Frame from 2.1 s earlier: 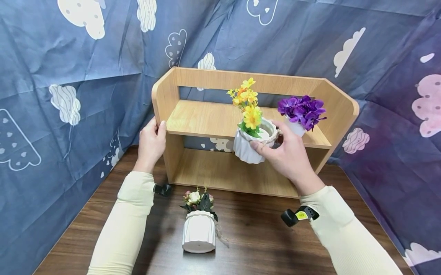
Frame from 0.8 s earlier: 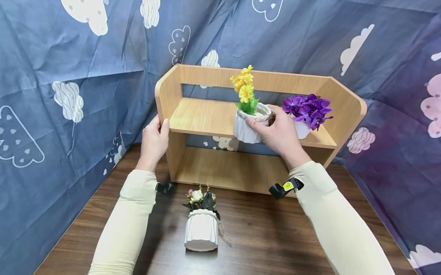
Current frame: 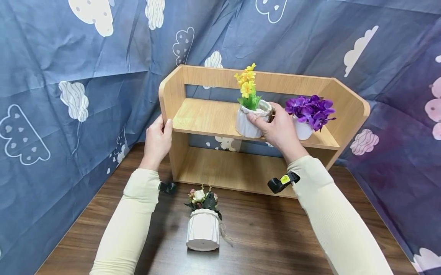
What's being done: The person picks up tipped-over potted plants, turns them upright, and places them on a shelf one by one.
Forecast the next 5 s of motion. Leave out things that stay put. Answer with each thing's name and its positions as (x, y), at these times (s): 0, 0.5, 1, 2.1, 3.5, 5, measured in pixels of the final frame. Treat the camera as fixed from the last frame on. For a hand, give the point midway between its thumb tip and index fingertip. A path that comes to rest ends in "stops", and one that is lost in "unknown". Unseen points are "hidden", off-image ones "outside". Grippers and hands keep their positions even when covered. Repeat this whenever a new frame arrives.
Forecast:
right hand: (263, 110) (263, 108) (265, 107) (279, 116) (262, 149) (247, 186)

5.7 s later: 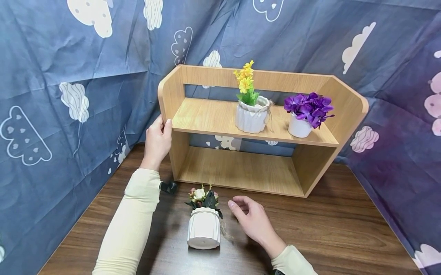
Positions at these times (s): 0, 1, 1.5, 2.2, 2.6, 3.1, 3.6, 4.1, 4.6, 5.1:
white ribbed pot with pink and white roses: (204, 222) (204, 222) (204, 222) (204, 221) (204, 221) (204, 221) (205, 220) (208, 216) (208, 214) (209, 213)
right hand: (238, 201) (228, 212) (222, 216) (217, 218) (215, 218) (214, 220) (216, 217) (220, 211) stops

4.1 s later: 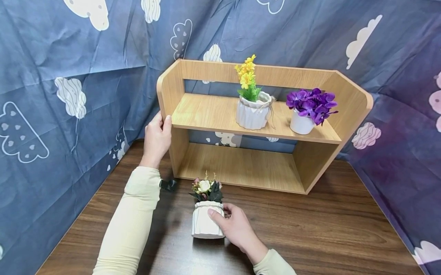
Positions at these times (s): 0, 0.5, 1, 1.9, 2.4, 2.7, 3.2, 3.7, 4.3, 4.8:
right hand: (221, 209) (221, 208) (223, 206) (220, 213) (219, 218) (219, 220) (220, 222) (219, 220) stops

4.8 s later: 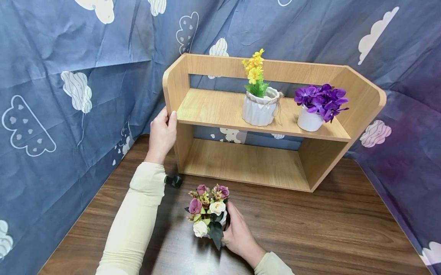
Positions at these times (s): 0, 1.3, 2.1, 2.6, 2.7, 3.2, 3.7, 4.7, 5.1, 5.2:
white ribbed pot with pink and white roses: (210, 218) (220, 195) (221, 169) (221, 156) (221, 151) (215, 133) (210, 120) (206, 109) (206, 103) (206, 101)
right hand: (221, 215) (229, 191) (231, 168) (231, 152) (231, 149) (226, 131) (220, 116) (212, 102) (213, 98) (214, 96)

